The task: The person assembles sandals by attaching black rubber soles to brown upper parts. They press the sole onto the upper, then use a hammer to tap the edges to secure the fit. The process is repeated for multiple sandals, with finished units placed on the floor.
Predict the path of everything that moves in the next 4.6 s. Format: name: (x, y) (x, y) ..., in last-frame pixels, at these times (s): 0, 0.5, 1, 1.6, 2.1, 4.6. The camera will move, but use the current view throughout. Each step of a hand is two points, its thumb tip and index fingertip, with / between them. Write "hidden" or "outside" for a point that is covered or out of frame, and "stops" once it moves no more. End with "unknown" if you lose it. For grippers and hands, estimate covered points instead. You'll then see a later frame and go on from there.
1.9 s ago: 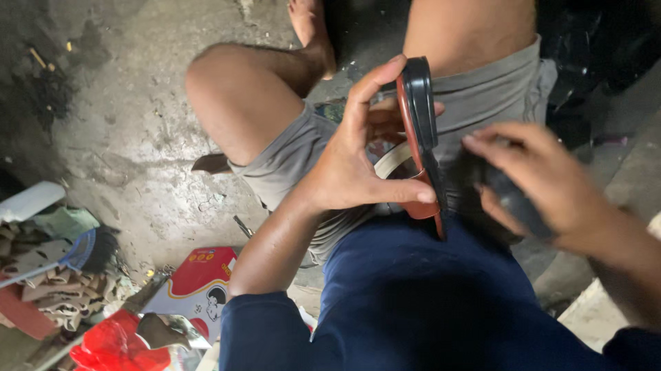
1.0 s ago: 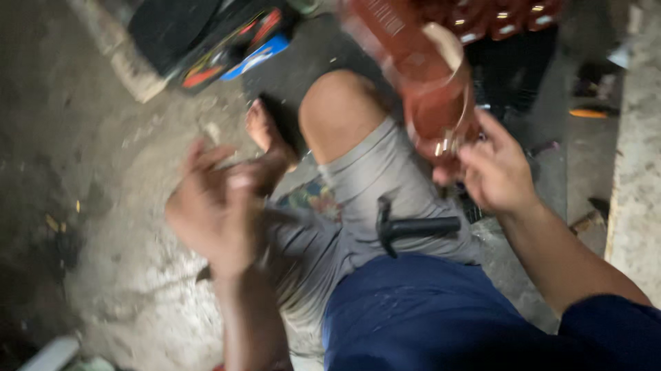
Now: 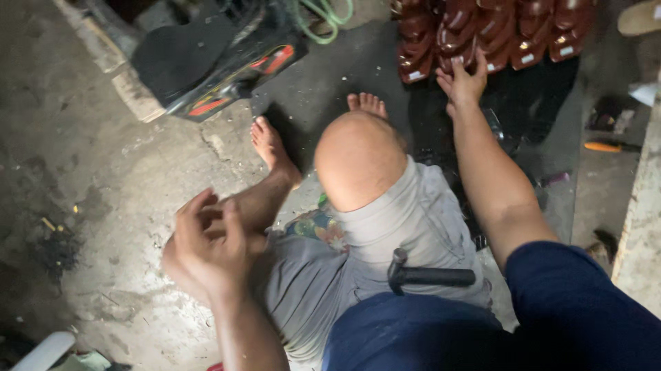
black rubber sole: (191, 49) (191, 49) (179, 55) (150, 52) outside (390, 193)
left hand: (231, 198)/(209, 189) (194, 65)/(109, 6) (204, 81)/(136, 18) (135, 46)/(85, 10) (138, 27)/outside (349, 139)/(299, 73)
right hand: (456, 55)/(479, 44) outside (242, 41)/outside (230, 23)/outside outside outside

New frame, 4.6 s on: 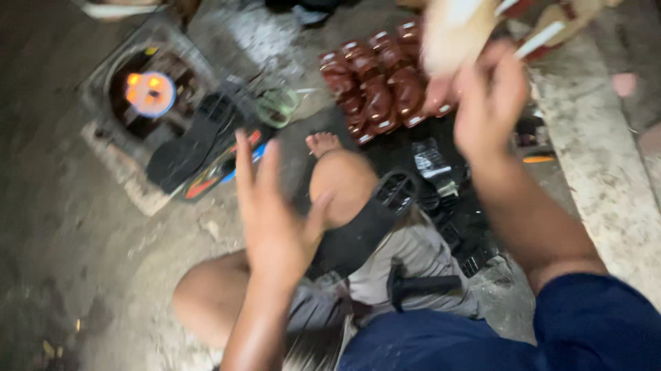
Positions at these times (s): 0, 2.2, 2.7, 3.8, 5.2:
black rubber sole: (362, 227) (362, 227) (362, 227) (387, 288) (307, 327)
brown sandal upper with tan underside and white strip: (456, 36) (232, 177) (316, 235) (327, 306) (310, 300)
left hand: (323, 196)/(283, 158) (174, 188)/(152, 170) (265, 229)/(251, 203) (295, 319)/(289, 273) (307, 335)/(293, 292)
right hand: (474, 61)/(472, 62) (239, 154)/(228, 145) (396, 234)/(387, 244) (412, 265)/(397, 246) (363, 308)/(345, 271)

